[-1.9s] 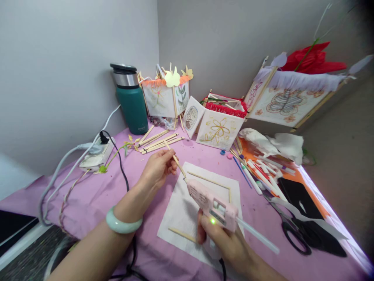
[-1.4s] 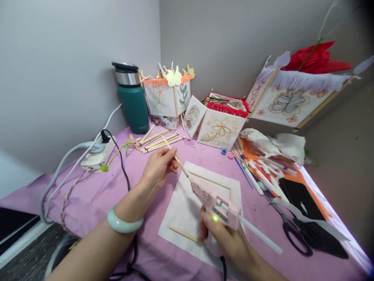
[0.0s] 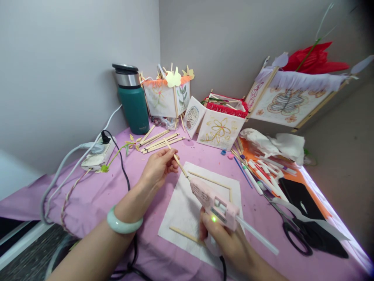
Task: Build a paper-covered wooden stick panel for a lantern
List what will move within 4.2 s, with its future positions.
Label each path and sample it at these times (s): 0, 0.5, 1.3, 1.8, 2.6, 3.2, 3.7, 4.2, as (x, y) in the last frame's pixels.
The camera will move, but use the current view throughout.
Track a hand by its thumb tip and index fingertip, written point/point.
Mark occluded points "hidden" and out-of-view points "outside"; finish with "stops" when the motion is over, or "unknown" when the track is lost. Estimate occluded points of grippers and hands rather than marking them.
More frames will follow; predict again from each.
pink hot glue gun: (214, 205) (215, 206) (208, 199) (160, 147) (167, 146) stops
thin wooden stick: (176, 159) (176, 159) (171, 156) (122, 160) (183, 186) (182, 192) (178, 201) (178, 200)
left hand: (178, 149)/(177, 153) (177, 150)/(178, 153) (171, 146)/(171, 149) (128, 149)/(131, 153) (193, 180)/(187, 186) (192, 188)/(188, 186) (192, 193)/(185, 185) (189, 190)/(184, 187)
right hand: (204, 214)/(203, 239) (203, 214)/(203, 238) (199, 202)/(190, 220) (154, 133)/(153, 144) (198, 179)/(193, 180) (194, 186)/(191, 191) (184, 180)/(187, 192) (183, 180)/(187, 192)

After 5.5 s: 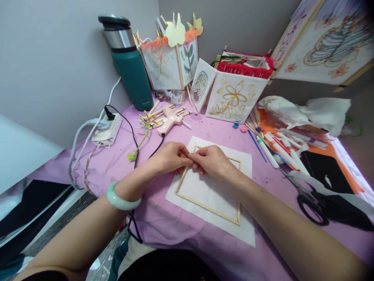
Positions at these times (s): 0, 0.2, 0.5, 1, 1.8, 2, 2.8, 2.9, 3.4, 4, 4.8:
left hand: (193, 163)/(189, 160) (193, 163)/(189, 160) (193, 164)/(190, 160) (192, 164)/(190, 162) (190, 163)/(190, 161) (189, 162)/(189, 160) (189, 162)/(189, 160) (189, 162)/(189, 159) (189, 162)/(191, 158) (191, 163)/(192, 159) (188, 168)/(191, 159)
right hand: (187, 156)/(191, 166) (193, 152)/(195, 162) (211, 141)/(210, 145) (207, 147)/(204, 148) (207, 147)/(206, 149) (207, 147)/(206, 150) (207, 148)/(205, 150) (207, 148)/(206, 150) (207, 148)/(206, 151) (196, 170)/(198, 171) (195, 199)/(196, 203)

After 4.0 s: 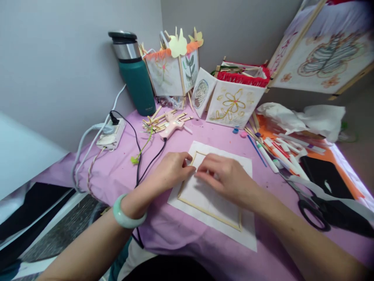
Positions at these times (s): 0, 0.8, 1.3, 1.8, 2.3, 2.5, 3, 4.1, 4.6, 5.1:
left hand: (192, 167)/(193, 163) (189, 172)/(192, 163) (189, 172)/(192, 164) (189, 172)/(192, 164) (189, 171)/(192, 164) (190, 171)/(192, 164) (188, 170)/(194, 166) (178, 161)/(184, 158) (189, 163)/(192, 162) (187, 163)/(191, 161)
right hand: (198, 174)/(200, 175) (196, 203)/(197, 207) (195, 203)/(197, 208) (195, 203)/(197, 208) (195, 202)/(197, 208) (199, 190)/(202, 190) (209, 154)/(206, 155) (216, 150)/(212, 150) (215, 154)/(212, 156) (249, 156)/(242, 157)

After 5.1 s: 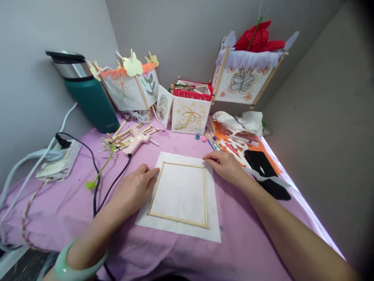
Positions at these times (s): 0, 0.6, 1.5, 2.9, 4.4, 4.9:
pink hot glue gun: (138, 140) (138, 140) (138, 140) (138, 140) hidden (285, 233)
left hand: (155, 177)/(159, 173) (197, 224)/(202, 221) (205, 224)/(210, 226) (201, 225)/(206, 228) unknown
right hand: (207, 159)/(203, 161) (209, 166)/(205, 167) (209, 167)/(204, 169) (208, 168)/(204, 168) (221, 167)/(214, 165) (262, 231)/(250, 208)

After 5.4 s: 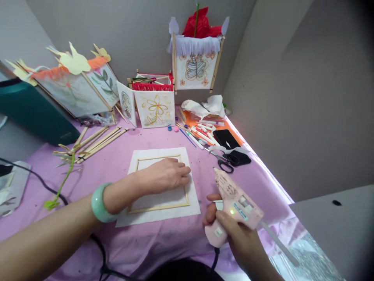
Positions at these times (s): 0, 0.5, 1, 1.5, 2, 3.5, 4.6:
pink hot glue gun: (235, 207) (230, 208) (234, 202) (231, 202) (230, 205) (223, 223) hidden
thin wooden stick: (185, 187) (192, 179) (183, 180) (184, 182) (183, 183) (175, 165) (176, 161)
left hand: (184, 182)/(180, 182) (186, 172)/(188, 175) (183, 185)/(180, 187) (183, 188)/(181, 191) (183, 188)/(183, 191) (178, 155)/(180, 158) (179, 151)/(178, 157)
right hand: (217, 207)/(211, 199) (212, 211)/(207, 203) (217, 203)/(207, 208) (214, 202)/(206, 211) (213, 204)/(206, 216) (207, 236)/(199, 246) unknown

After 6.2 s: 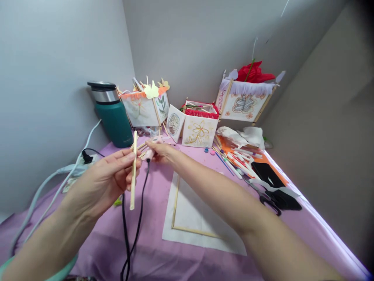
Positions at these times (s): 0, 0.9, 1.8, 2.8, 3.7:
thin wooden stick: (134, 170) (235, 202) (228, 209) stops
left hand: (138, 155)/(142, 153) (236, 188)/(233, 197) (214, 177)/(214, 179) stops
right hand: (145, 142)/(143, 148) (233, 182)/(236, 191) (224, 194)/(228, 197) stops

